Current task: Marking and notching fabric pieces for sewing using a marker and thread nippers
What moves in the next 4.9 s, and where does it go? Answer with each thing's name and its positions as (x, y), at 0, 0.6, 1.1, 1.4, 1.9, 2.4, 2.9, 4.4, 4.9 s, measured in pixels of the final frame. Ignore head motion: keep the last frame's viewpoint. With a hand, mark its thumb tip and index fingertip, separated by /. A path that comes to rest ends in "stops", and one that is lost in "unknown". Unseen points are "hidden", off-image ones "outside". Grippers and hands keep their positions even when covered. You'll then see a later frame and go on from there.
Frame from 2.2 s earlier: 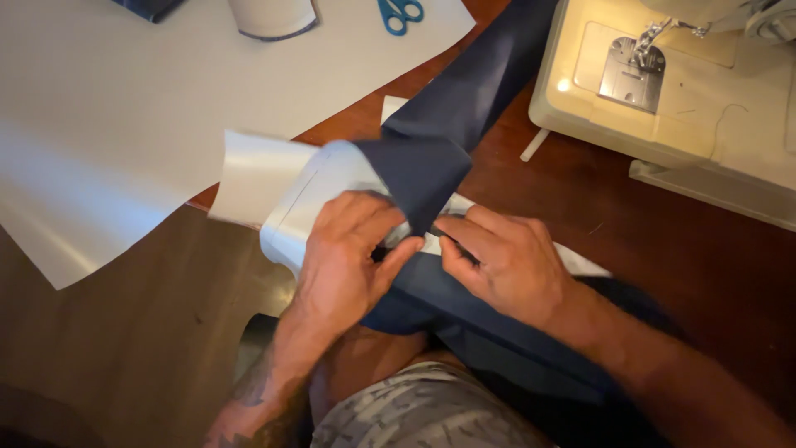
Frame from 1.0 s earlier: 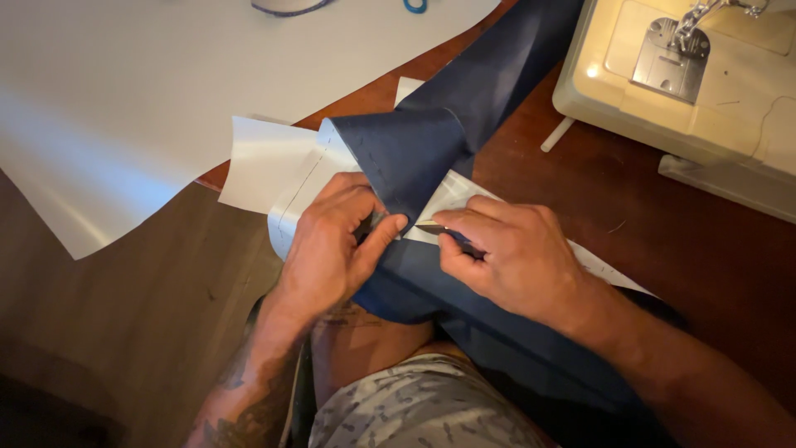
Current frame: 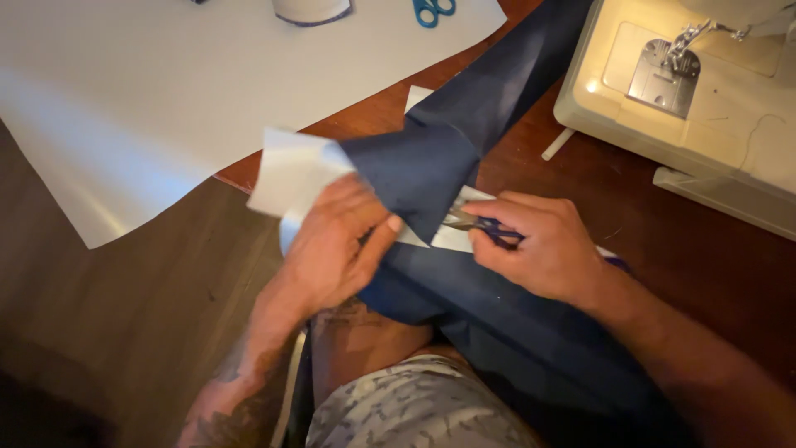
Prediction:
purple-handled thread nippers: (485, 225) (502, 223) (498, 217) (500, 234) (494, 265) (486, 266) stops
long navy fabric strip with white backing: (367, 168) (260, 65) (272, 99) (273, 102) (282, 104) (283, 101) (289, 98) (290, 97) (264, 109)
large navy fabric panel with white backing: (498, 311) (520, 308) (523, 317) (520, 320) (517, 334) stops
left hand: (402, 220)/(390, 236) (279, 130)/(268, 91) (453, 287)/(447, 251) (442, 257)/(431, 258) (441, 265)/(450, 255) (437, 262)/(442, 257) (434, 258)/(435, 263) (425, 264)/(442, 245) (405, 262)/(433, 240)
right hand: (474, 231)/(464, 212) (493, 225)/(483, 205) (491, 224)/(482, 198) (486, 243)/(482, 218) (479, 266)/(470, 250) (472, 269)/(465, 253) stops

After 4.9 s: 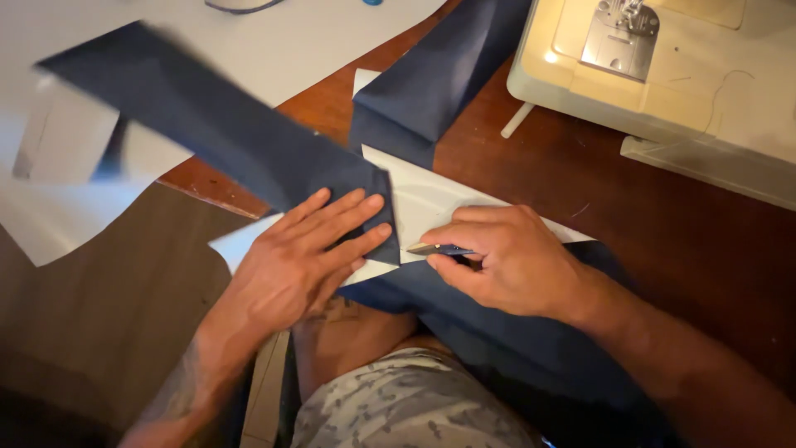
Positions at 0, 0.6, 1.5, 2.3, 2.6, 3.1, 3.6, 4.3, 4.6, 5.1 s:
purple-handled thread nippers: (448, 250) (448, 248) (455, 273) (441, 251) (435, 251) (429, 245) stops
long navy fabric strip with white backing: (187, 106) (244, 257) (269, 253) (281, 240) (276, 241) (277, 245) (272, 246) (277, 242) (268, 245) (281, 236)
left hand: (362, 257)/(388, 232) (350, 277)/(371, 260) (405, 275)/(404, 257) (392, 282)/(389, 265) (391, 281)/(385, 270) (388, 282)/(384, 271) (388, 292)/(379, 274) (375, 288)/(376, 276) (384, 287)/(380, 253) (366, 278)/(370, 273)
right hand: (432, 255)/(422, 243) (433, 255)/(424, 234) (447, 280)/(433, 259) (431, 258)/(419, 249) (425, 259)/(414, 250) (421, 257)/(414, 253) (419, 260)/(410, 257) (419, 260)/(406, 255) stops

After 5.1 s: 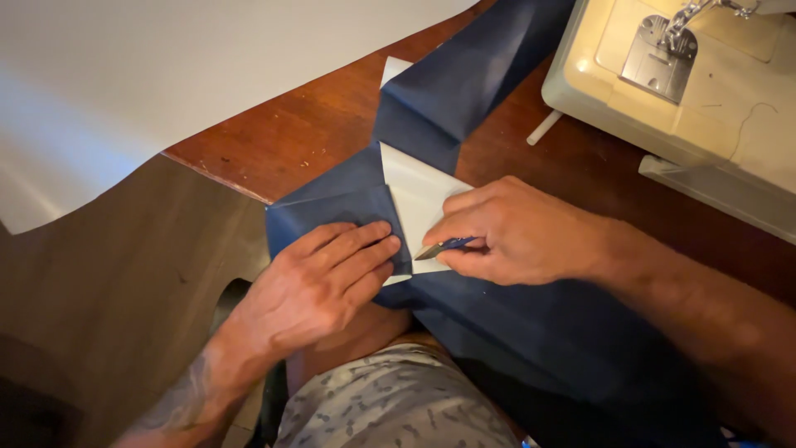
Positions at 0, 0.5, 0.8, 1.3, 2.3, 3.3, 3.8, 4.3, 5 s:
purple-handled thread nippers: (450, 245) (450, 252) (450, 255) (469, 246) (478, 233) (473, 232) (461, 243) stops
long navy fabric strip with white backing: (302, 221) (304, 222) (302, 222) (302, 226) (322, 217) (326, 203) (316, 206) stops
left hand: (388, 273)/(391, 267) (389, 271)/(375, 280) (389, 272)/(373, 280) (403, 267)/(388, 278) (427, 252)/(427, 246) (391, 263)/(397, 255) (389, 265)/(394, 260) (383, 262)/(391, 255) (380, 265)/(390, 256)
right hand: (438, 257)/(424, 247) (440, 258)/(422, 255) (438, 259)/(422, 252) (456, 252)/(440, 233) (464, 242)/(451, 232) (462, 240)/(447, 230) (446, 248)/(433, 234) stops

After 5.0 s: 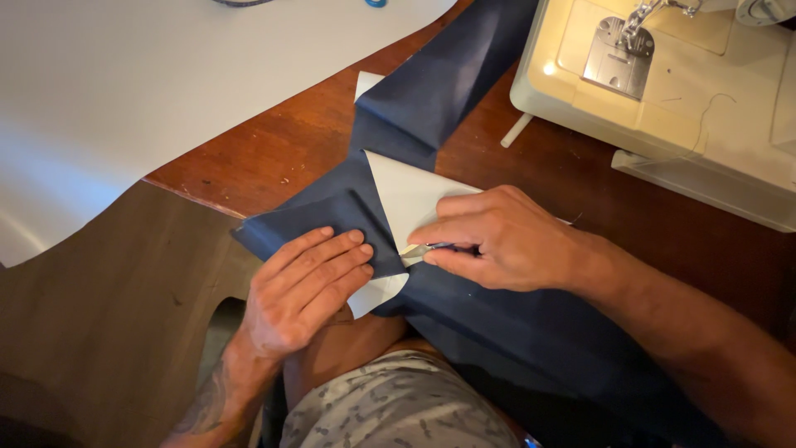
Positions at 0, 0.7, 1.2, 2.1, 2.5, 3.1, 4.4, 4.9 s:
purple-handled thread nippers: (442, 248) (443, 246) (435, 239) (309, 188) (306, 156) hidden (316, 136) (316, 136)
long navy fabric strip with white backing: (289, 224) (291, 220) (283, 224) (253, 274) (269, 268) (522, 288) (702, 191) (607, 285)
left hand: (360, 279)/(371, 269) (360, 274)/(371, 266) (360, 271)/(371, 264) (137, 210)/(121, 216) (279, 195)/(261, 181) (410, 192)/(393, 203) (336, 121)/(331, 133) (358, 234)/(356, 232)
right hand: (427, 254)/(410, 241) (427, 256)/(411, 241) (423, 252)/(409, 240) (322, 205)/(301, 174) (311, 139)/(286, 100) (658, 326)/(631, 320) unknown

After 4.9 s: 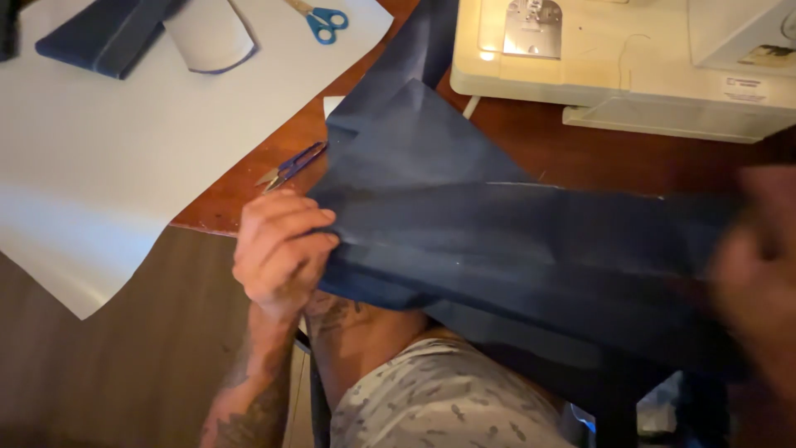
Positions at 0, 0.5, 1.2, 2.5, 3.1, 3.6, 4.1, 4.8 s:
long navy fabric strip with white backing: (547, 236) (598, 229) (631, 223) (782, 293) outside outside outside (781, 285)
left hand: (328, 239)/(331, 239) (351, 261)/(339, 284) (370, 231)/(377, 231) (466, 169)/(472, 165) (469, 178)/(478, 169) (499, 166)/(508, 160) (479, 154)/(495, 168) (437, 74)/(440, 61)

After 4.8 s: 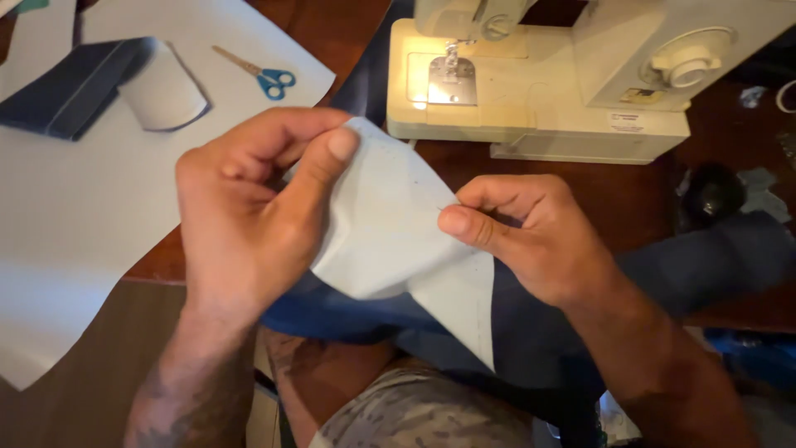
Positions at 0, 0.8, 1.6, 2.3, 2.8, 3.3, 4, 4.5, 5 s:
long navy fabric strip with white backing: (628, 280) (627, 277) (421, 213) (447, 167) (492, 311) (505, 335) (472, 309) (450, 295) (473, 264)
large navy fabric panel with white backing: (392, 317) (392, 317) (392, 317) (392, 317) (392, 317) (392, 317) (412, 269) (404, 275) (403, 292)
left hand: (350, 133)/(355, 122) (409, 213)/(402, 184) (269, 117)/(256, 104) (135, 93)/(145, 66) (308, 159)/(308, 157) (354, 159)/(353, 149) (345, 154)/(344, 147) (319, 146)/(310, 142) (315, 149)/(308, 133)
right hand: (447, 219)/(450, 235) (446, 184)/(458, 169) (498, 302)/(505, 282) unknown

